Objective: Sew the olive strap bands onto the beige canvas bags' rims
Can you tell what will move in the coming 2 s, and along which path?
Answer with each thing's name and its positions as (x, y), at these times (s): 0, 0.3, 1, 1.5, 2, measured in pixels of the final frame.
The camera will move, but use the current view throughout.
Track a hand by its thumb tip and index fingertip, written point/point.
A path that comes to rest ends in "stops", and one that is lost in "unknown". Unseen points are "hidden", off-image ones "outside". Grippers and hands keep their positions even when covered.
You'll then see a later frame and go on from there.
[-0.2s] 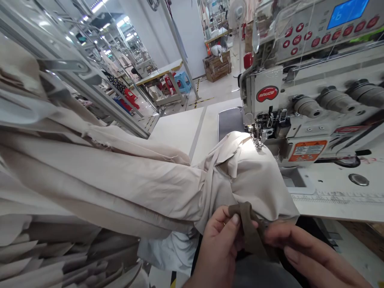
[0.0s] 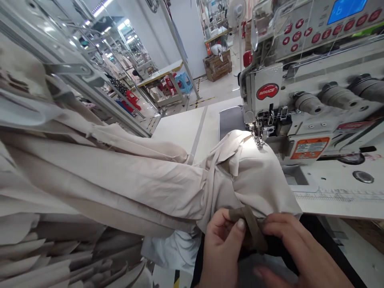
olive strap band: (251, 226) (250, 234) (250, 231) (257, 234) (256, 230)
left hand: (245, 222)/(243, 228) (243, 229)/(241, 237) (236, 220)/(232, 230) (246, 233)/(244, 246) (248, 230)/(253, 253)
right hand: (260, 255)/(262, 240) (264, 249)/(261, 246) (262, 238)/(258, 243) (261, 245)/(265, 252) (255, 231)/(258, 245)

